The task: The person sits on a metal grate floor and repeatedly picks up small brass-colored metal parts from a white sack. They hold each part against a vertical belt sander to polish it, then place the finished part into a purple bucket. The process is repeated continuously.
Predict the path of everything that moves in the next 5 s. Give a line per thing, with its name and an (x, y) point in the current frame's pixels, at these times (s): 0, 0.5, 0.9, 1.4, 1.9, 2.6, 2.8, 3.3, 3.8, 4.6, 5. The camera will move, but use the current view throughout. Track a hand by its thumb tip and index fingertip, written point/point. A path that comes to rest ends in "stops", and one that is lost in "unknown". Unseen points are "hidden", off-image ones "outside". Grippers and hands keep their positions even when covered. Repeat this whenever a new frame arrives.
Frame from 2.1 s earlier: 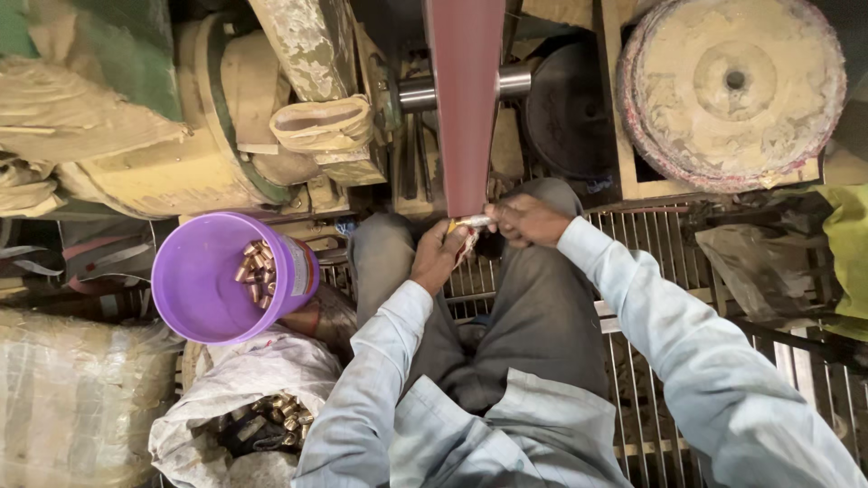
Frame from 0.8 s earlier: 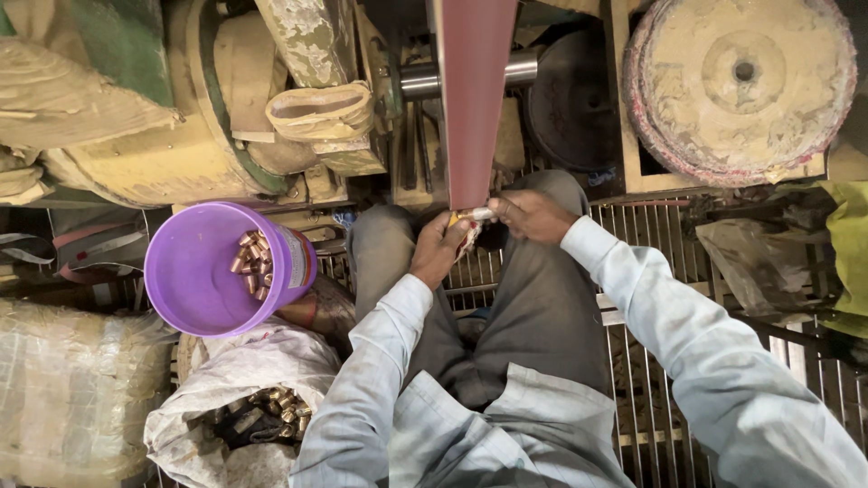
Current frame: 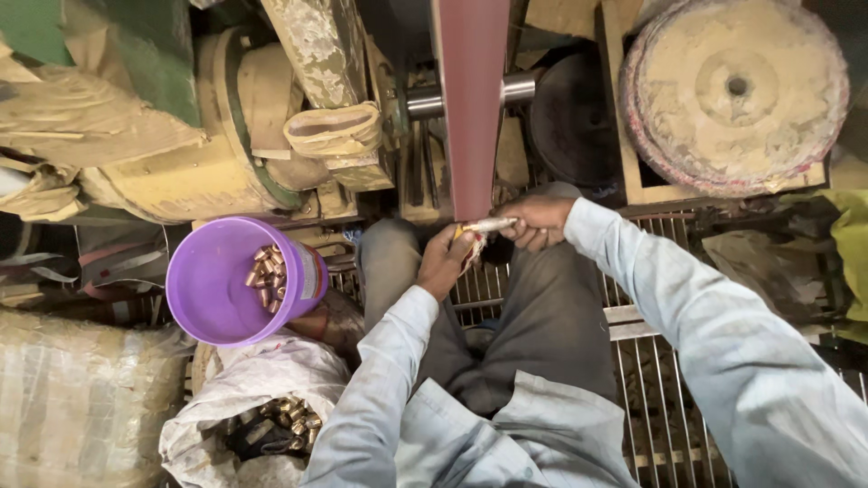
silver-white tapered holder rod: (496, 224) (497, 241) (487, 220) (486, 224) (491, 221) (418, 330) (413, 348) (425, 353) (415, 383) (426, 343) (426, 348)
red and yellow cloth pad: (471, 244) (470, 252) (470, 239) (470, 242) (471, 242) (368, 329) (258, 316) (211, 404) hidden hidden (250, 411)
left hand: (472, 233)/(482, 234) (475, 254)/(478, 235) (472, 232)/(479, 230) (472, 232)/(479, 231) (471, 231)/(479, 231) (348, 319)/(369, 320) (257, 309)/(264, 301) (205, 391)/(220, 390) (317, 397)/(294, 400) (320, 396)/(325, 386) (254, 406)/(252, 397)
right hand: (492, 217)/(509, 230) (506, 251)/(501, 229) (499, 226)/(493, 211) (496, 218)/(506, 230) (492, 206)/(501, 232) (426, 344)/(425, 315) (420, 359)/(416, 334) (436, 362)/(423, 356) (424, 391)/(414, 387) (436, 349)/(427, 341) (435, 361)/(426, 344)

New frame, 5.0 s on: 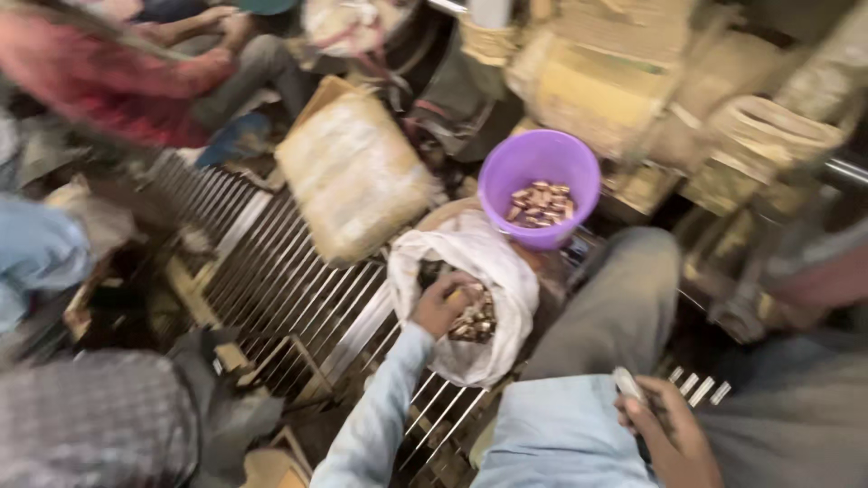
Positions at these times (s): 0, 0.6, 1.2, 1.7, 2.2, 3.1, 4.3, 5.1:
silver-white tapered holder rod: (629, 386) (695, 438) (728, 456) (721, 454) (723, 454) (696, 451) (669, 467) outside
red and yellow cloth pad: (468, 291) (625, 433) (666, 460) (663, 460) (667, 455) (666, 451) (667, 405) outside
small brass fitting: hidden (659, 418) (698, 425) (686, 429) (691, 431) (678, 430) (652, 446) hidden
left hand: (475, 292)/(475, 284) (645, 423)/(654, 418) (678, 426)/(704, 425) (677, 440)/(686, 428) (682, 445)/(692, 426) (672, 438)/(695, 425) (668, 377)/(669, 385) (690, 487)/(688, 485)
right hand: (632, 404)/(628, 384) (666, 436)/(675, 408) (720, 471)/(738, 432) outside/(741, 435) outside/(750, 431) (695, 479)/(711, 445) outside/(690, 466) outside

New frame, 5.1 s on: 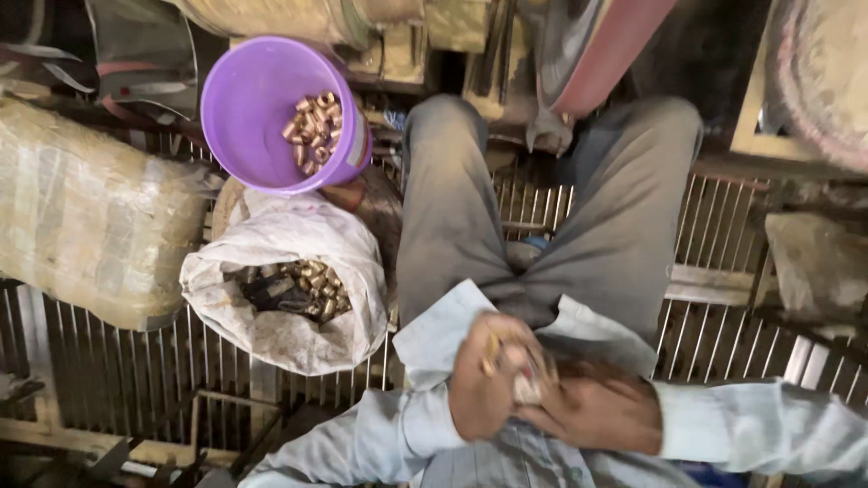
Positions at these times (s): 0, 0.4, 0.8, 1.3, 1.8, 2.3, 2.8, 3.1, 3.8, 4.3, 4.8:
silver-white tapered holder rod: (526, 389) (533, 378) (540, 366) (551, 348) (553, 337) (523, 353) (502, 352) (507, 359) (553, 310) (583, 294) (595, 254)
red and yellow cloth pad: (515, 358) (496, 341) (476, 323) (450, 300) (507, 357) (503, 383) (495, 378) (500, 378) (497, 366) (508, 284) (550, 265)
small brass fitting: hidden hidden hidden (518, 339) (519, 327) (508, 350) (494, 352) (504, 340) (532, 307) (550, 288) (568, 249)
left hand: (522, 351)/(526, 343) (534, 425)/(534, 410) (515, 395)/(524, 377) (418, 278)/(434, 263) (526, 342)/(525, 318) (505, 373)/(513, 338) (491, 370)/(486, 345) (500, 385)/(494, 350) (506, 349)/(501, 302) (496, 270)/(494, 263) (557, 277)/(553, 235)
right hand: (525, 419)/(539, 383) (556, 455)/(554, 438) (539, 438)/(530, 436) (554, 369)/(540, 350) (547, 362)/(546, 316) (544, 369)/(544, 333) (510, 363)/(527, 343) (517, 370)/(526, 355) (557, 317)/(557, 317) (587, 313)/(581, 281) (598, 268)/(592, 237)

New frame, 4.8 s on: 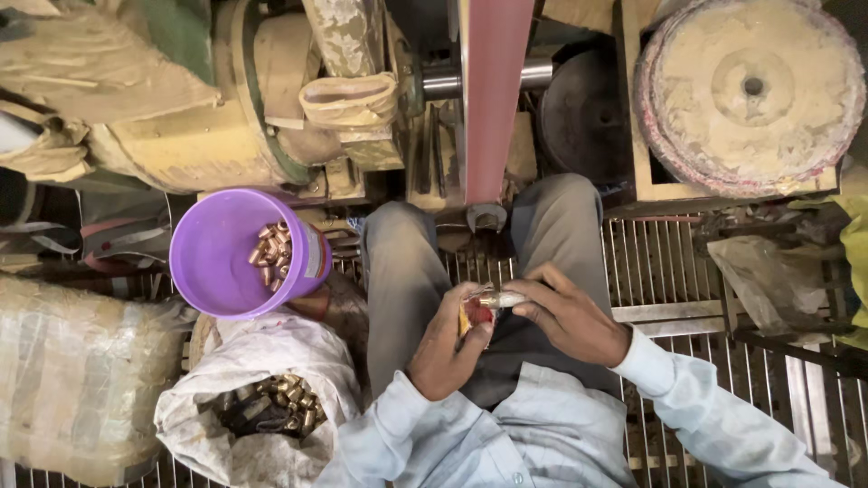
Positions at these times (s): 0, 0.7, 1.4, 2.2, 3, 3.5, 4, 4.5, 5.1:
silver-white tapered holder rod: (513, 298) (510, 260) (502, 218) (495, 213) stops
red and yellow cloth pad: (476, 316) (482, 289) (478, 242) (475, 231) stops
small brass fitting: (488, 298) (488, 260) (482, 220) (476, 215) stops
left hand: (483, 326)/(474, 288) (481, 274)/(489, 264) (476, 231)/(482, 225) (473, 221)/(479, 220) (473, 222)/(482, 222) (473, 221)/(479, 220) (476, 222)/(481, 216) stops
right hand: (518, 310)/(506, 283) (515, 269)/(510, 247) (508, 223)/(502, 207) (501, 215)/(496, 201) (503, 219)/(498, 204) (501, 215)/(501, 210) (506, 210)/(507, 215) (501, 217)/(498, 204) (500, 208)/(512, 224)

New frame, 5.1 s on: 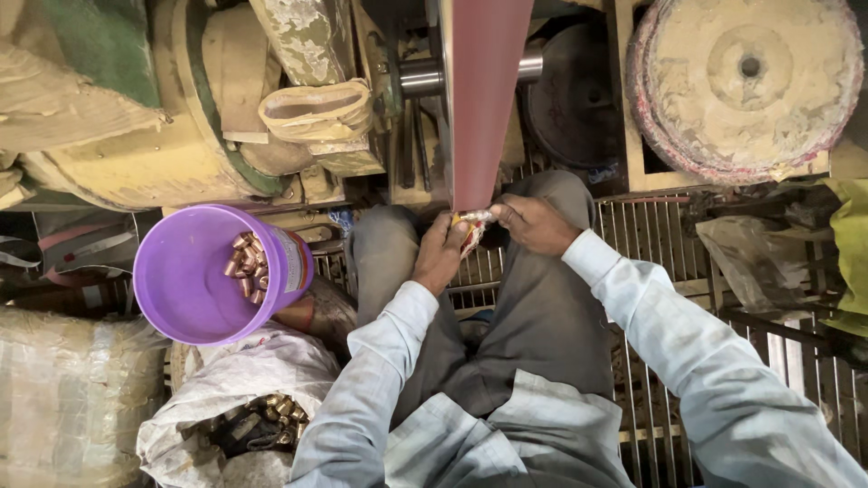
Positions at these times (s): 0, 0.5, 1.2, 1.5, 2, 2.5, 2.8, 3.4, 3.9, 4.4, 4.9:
silver-white tapered holder rod: (486, 216) (487, 215) (505, 244) (489, 221) (483, 214) (479, 217) (480, 216) (512, 254) (488, 215) (483, 215) (466, 305)
red and yellow cloth pad: (468, 233) (468, 233) (468, 253) (465, 242) (465, 233) (466, 236) (466, 236) (472, 268) (469, 237) (468, 236) (448, 318)
small brass fitting: (468, 217) (465, 216) (477, 245) (467, 222) (464, 217) (462, 218) (461, 218) (483, 260) (467, 217) (463, 218) (449, 296)
left hand: (463, 223)/(467, 216) (462, 223)/(467, 218) (468, 257)/(473, 238) (463, 233)/(467, 224) (460, 225)/(470, 221) (460, 225)/(469, 222) (461, 225)/(468, 221) (471, 273)/(476, 252) (465, 225)/(475, 221) (463, 225)/(470, 221) (440, 298)/(455, 282)
right hand: (492, 210)/(506, 224) (496, 201)/(499, 227) (508, 259)/(509, 237) (493, 229)/(491, 210) (494, 219)/(491, 208) (491, 211)/(501, 218) (492, 205)/(496, 229) (516, 266)/(516, 246) (496, 222)/(494, 206) (493, 207)/(501, 225) (484, 313)/(479, 316)

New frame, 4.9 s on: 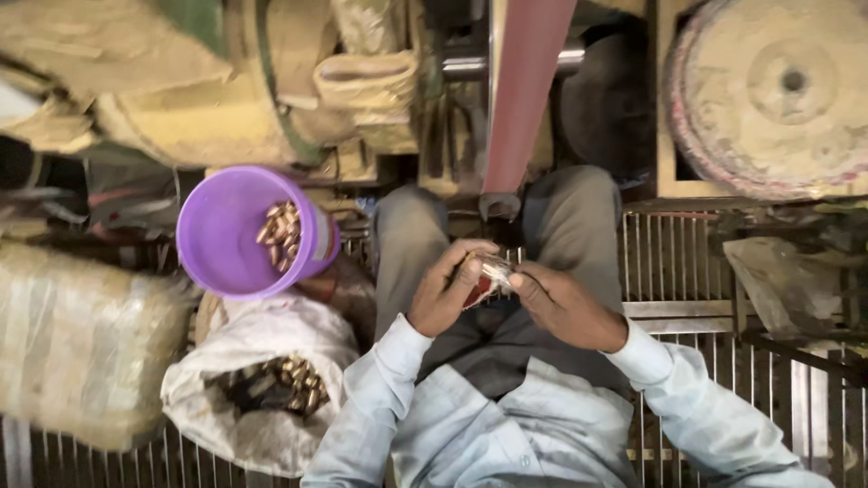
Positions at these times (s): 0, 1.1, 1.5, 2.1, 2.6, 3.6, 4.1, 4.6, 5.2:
silver-white tapered holder rod: (500, 272) (526, 258) (527, 205) (521, 196) (504, 247) (414, 317) (442, 327) (435, 341) (424, 346)
red and yellow cloth pad: (480, 285) (496, 277) (500, 227) (498, 219) (471, 254) (256, 257) (213, 275) (251, 323) (284, 364)
small brass fitting: (484, 263) (501, 255) (504, 204) (499, 196) (482, 243) hidden hidden hidden hidden
left hand: (475, 263)/(490, 252) (494, 266)/(508, 245) (497, 212)/(509, 210) (494, 201)/(506, 204) (480, 250)/(488, 242) (224, 246)/(247, 245) (172, 268)/(195, 265) (304, 372)/(288, 353) (295, 366)/(283, 355)
right hand: (519, 279)/(511, 287) (535, 267)/(531, 245) (534, 212)/(531, 193) (527, 199)/(526, 189) (517, 251)/(518, 266) (417, 331)/(418, 317) (449, 336)/(443, 331) (439, 353)/(431, 338) (426, 361)/(419, 342)

